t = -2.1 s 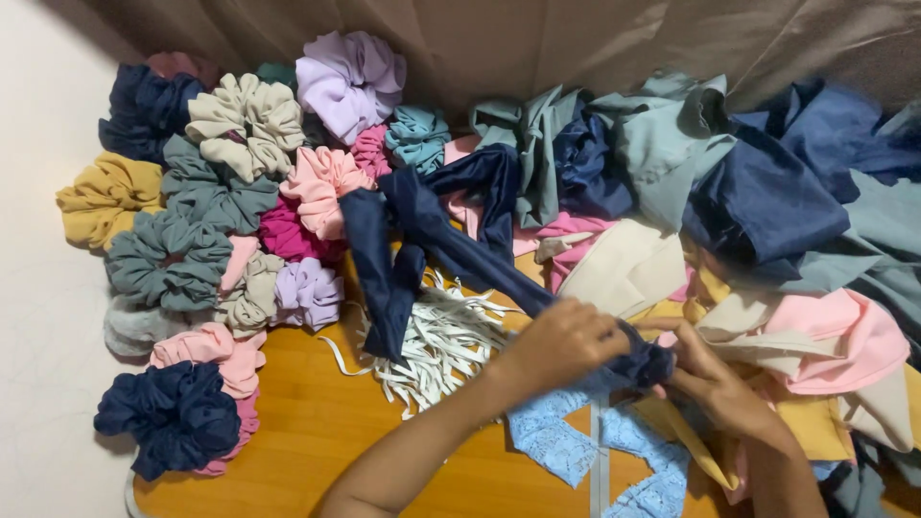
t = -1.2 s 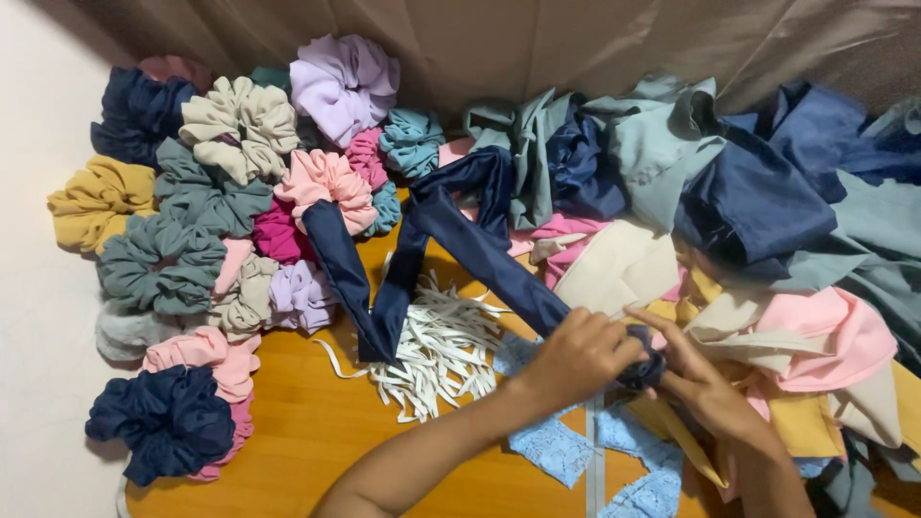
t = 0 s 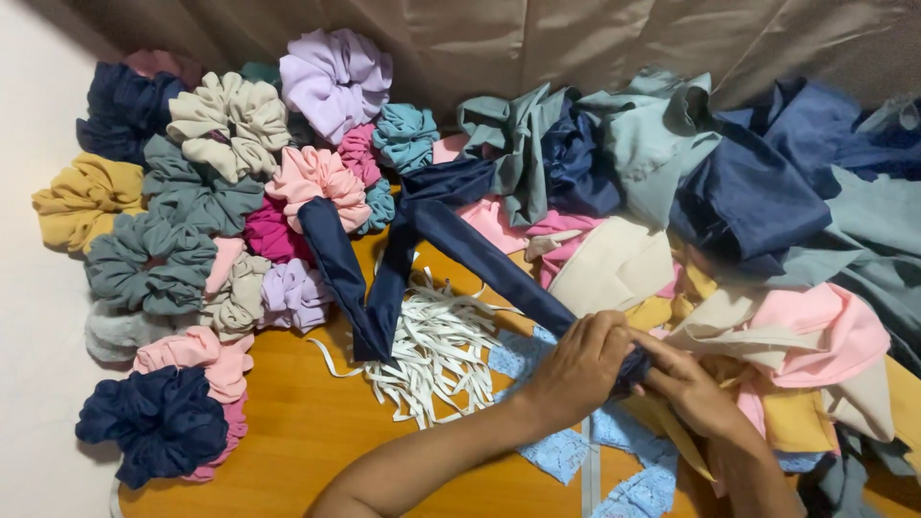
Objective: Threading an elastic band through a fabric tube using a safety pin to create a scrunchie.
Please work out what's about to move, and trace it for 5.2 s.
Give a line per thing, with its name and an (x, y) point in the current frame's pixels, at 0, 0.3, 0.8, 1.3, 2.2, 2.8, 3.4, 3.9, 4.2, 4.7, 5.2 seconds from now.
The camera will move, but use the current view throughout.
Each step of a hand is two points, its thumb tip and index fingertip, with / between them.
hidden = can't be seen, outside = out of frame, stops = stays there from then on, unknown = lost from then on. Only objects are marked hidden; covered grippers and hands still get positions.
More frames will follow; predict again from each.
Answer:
navy satin fabric tube: (486, 265) (453, 249) (482, 249) (466, 248) (496, 268) (499, 252) (480, 237) (504, 268) (509, 283) (534, 272) (588, 329)
left hand: (652, 381)/(628, 338) (579, 296)/(578, 235) (633, 342)/(617, 337) (606, 312)/(597, 263) (634, 339)/(620, 323) (596, 333)/(614, 320) (609, 317)/(604, 261) (605, 321)/(605, 329) (618, 334)/(632, 326) (611, 352)/(639, 330) (570, 296)/(596, 301)
right hand: (634, 368)/(619, 328) (659, 378)/(625, 346) (645, 375)/(625, 349) (657, 373)/(635, 344) (648, 373)/(627, 342) (655, 376)/(635, 339) (658, 375)/(642, 341) (656, 380)/(641, 340) (649, 381)/(640, 327) (661, 378)/(645, 335) (655, 374)/(638, 333)

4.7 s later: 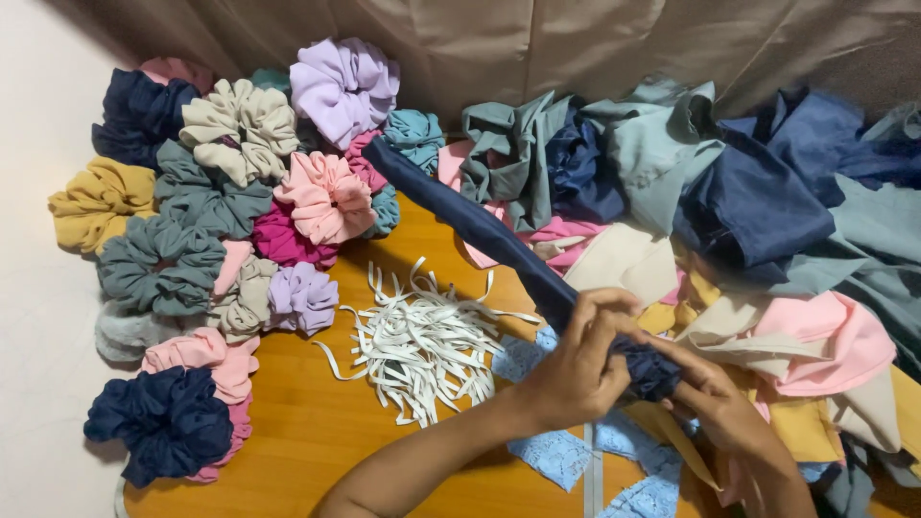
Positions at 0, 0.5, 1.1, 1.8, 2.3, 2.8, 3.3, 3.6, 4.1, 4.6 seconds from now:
navy satin fabric tube: (535, 276) (589, 333) (587, 319) (588, 330) (568, 309) (556, 312) (572, 313) (573, 316) (585, 316) (596, 336)
left hand: (611, 356)/(638, 334) (571, 300)/(597, 306) (573, 294)/(606, 277) (599, 303)/(575, 303) (503, 272)/(505, 223) (430, 217)/(453, 237) (516, 237)/(498, 233) (545, 253)/(522, 252) (537, 345)/(562, 289) (594, 320)/(587, 309)
right hand: (662, 382)/(646, 340) (657, 378)/(639, 338) (666, 385)/(651, 342) (668, 385)/(648, 346) (660, 386)/(643, 347) (643, 384)/(626, 346) (660, 382)/(645, 345) (662, 382)/(647, 345) (671, 375)/(652, 340) (660, 380)/(643, 343)

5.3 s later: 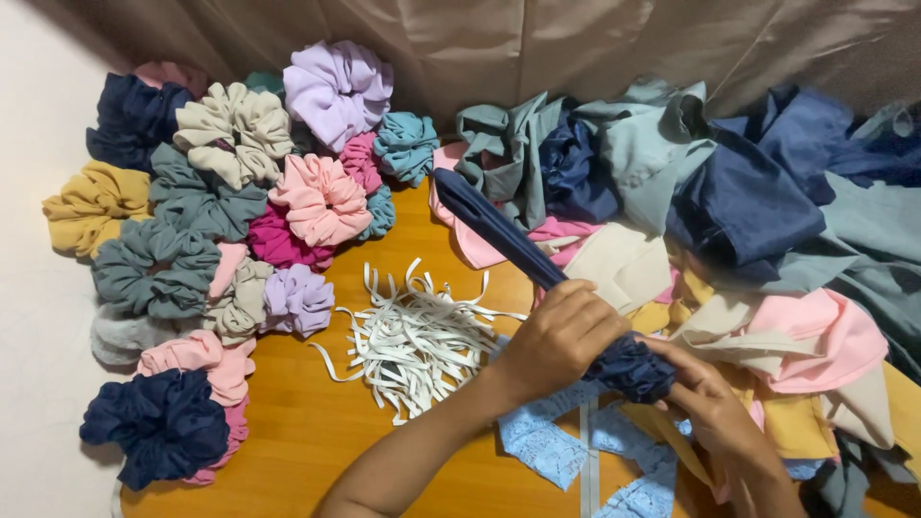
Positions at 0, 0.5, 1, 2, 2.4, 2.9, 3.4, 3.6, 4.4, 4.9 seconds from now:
navy satin fabric tube: (612, 357) (611, 354) (590, 331) (565, 307) (573, 312) (563, 317) (561, 318) (554, 316) (527, 332) (549, 312)
white elastic band: hidden hidden (421, 196) (433, 194) (442, 200) (428, 223) (432, 206) (419, 211) (325, 224) (415, 209)
left hand: (618, 326)/(627, 323) (612, 331)/(628, 302) (590, 307)/(580, 301) (436, 207)/(424, 179) (451, 210)/(439, 191) (437, 228)/(436, 220) (433, 205)/(428, 202) (409, 198)/(401, 194) (263, 193)/(257, 200) (402, 202)/(402, 199)
right hand: (654, 382)/(637, 342) (651, 378)/(635, 345) (651, 382)/(631, 346) (657, 376)/(637, 345) (663, 373)/(644, 341) (665, 375)/(641, 347) (661, 377)/(636, 349) (658, 377)/(635, 350) (650, 383)/(624, 362) (656, 382)/(636, 346)

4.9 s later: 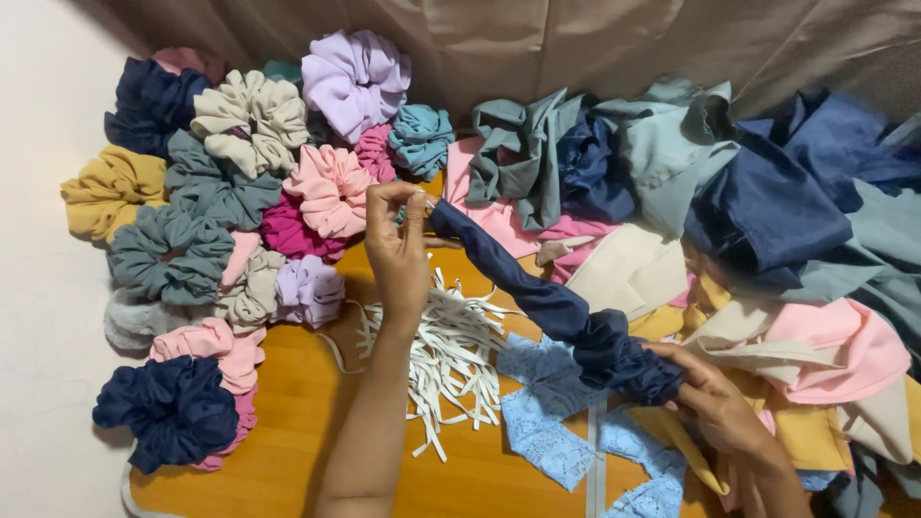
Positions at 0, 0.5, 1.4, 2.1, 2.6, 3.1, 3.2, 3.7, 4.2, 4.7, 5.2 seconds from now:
navy satin fabric tube: (561, 312) (571, 306) (584, 301) (595, 299) (594, 301) (595, 302) (595, 301) (592, 302) (590, 305) (594, 304) (619, 356)
white elastic band: (429, 204) (441, 207) hidden (487, 211) (493, 206) (496, 206) (498, 208) (494, 208) (495, 200) (500, 224) hidden
left hand: (417, 197)/(418, 195) (427, 194)/(430, 195) (476, 209)/(475, 206) (499, 223)/(483, 198) (498, 219)/(465, 204) (513, 225)/(477, 207) (516, 227)/(499, 192) (512, 226)/(468, 211) (508, 223)/(507, 216) (505, 229)/(517, 222) (538, 334)/(648, 303)
right hand: (666, 387)/(647, 350) (666, 375)/(648, 341) (667, 369)/(650, 339) (677, 367)/(663, 336) (671, 366)/(658, 337) (669, 366)/(658, 339) (669, 366)/(657, 340) (666, 366)/(652, 336) (660, 378)/(652, 341) (661, 371)/(650, 342) (657, 377)/(639, 346)

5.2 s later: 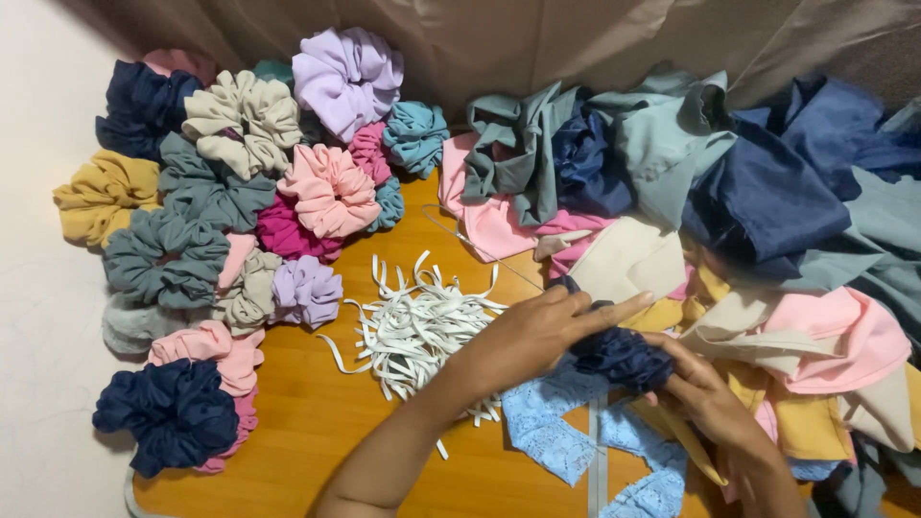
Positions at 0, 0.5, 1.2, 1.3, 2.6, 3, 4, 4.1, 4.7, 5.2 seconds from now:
navy satin fabric tube: (616, 350) (590, 310) (549, 321) (548, 307) (530, 298) (533, 310) (519, 254) (525, 264) (505, 251) (523, 299)
left hand: (535, 330)/(644, 297) (506, 242)/(527, 231) (468, 211)/(482, 198) (436, 193)/(444, 181) (362, 215)/(374, 198) (401, 207)/(420, 198) (333, 184)/(314, 172) (360, 199)/(359, 184) (313, 211)/(298, 187) (396, 238)/(387, 227)
right hand: (655, 370)/(637, 339) (665, 370)/(651, 335) (632, 382)/(615, 347) (642, 375)/(629, 343) (681, 379)/(670, 344) (658, 370)/(652, 341) (683, 361)/(684, 328) (668, 366)/(665, 332) (673, 364)/(675, 332) (672, 371)/(664, 338)

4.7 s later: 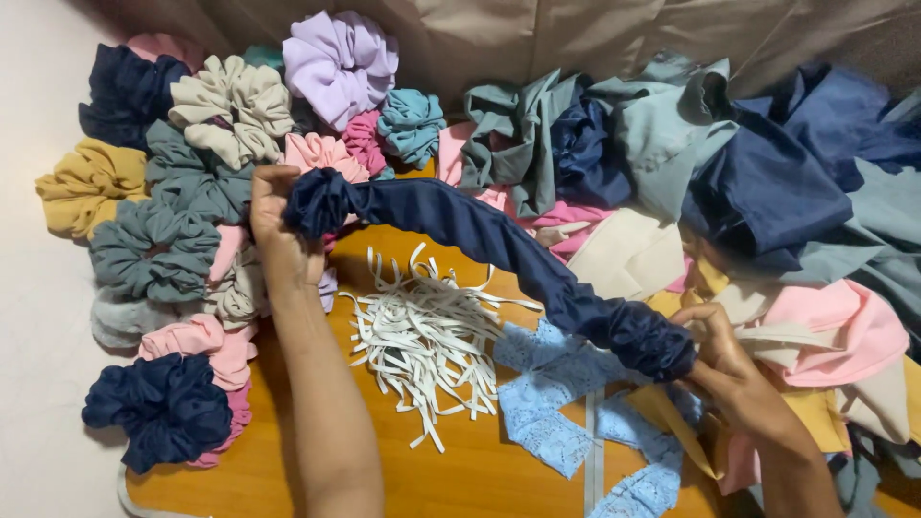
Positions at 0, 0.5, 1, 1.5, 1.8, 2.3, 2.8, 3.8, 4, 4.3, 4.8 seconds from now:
navy satin fabric tube: (504, 242) (522, 291) (533, 316) (526, 275) (549, 279) (547, 274) (553, 275) (524, 275) (535, 285) (517, 278) (520, 272)
left hand: (308, 201)/(291, 176) (393, 228)/(383, 217) (424, 269)/(429, 255) (362, 206)/(348, 188) (386, 223)/(412, 198) (400, 200)/(381, 171) (416, 200)/(414, 190) (364, 198)/(371, 201) (411, 229)/(409, 234) (379, 218)/(360, 219) (369, 230)/(350, 221)
right hand: (672, 356)/(675, 324) (671, 363)/(663, 330) (664, 367)/(651, 343) (689, 364)/(686, 335) (681, 358)/(678, 334) (679, 362)/(680, 334) (681, 360)/(680, 335) (684, 365)/(676, 336) (677, 366)/(670, 341) (681, 366)/(673, 337) (689, 372)/(680, 344)

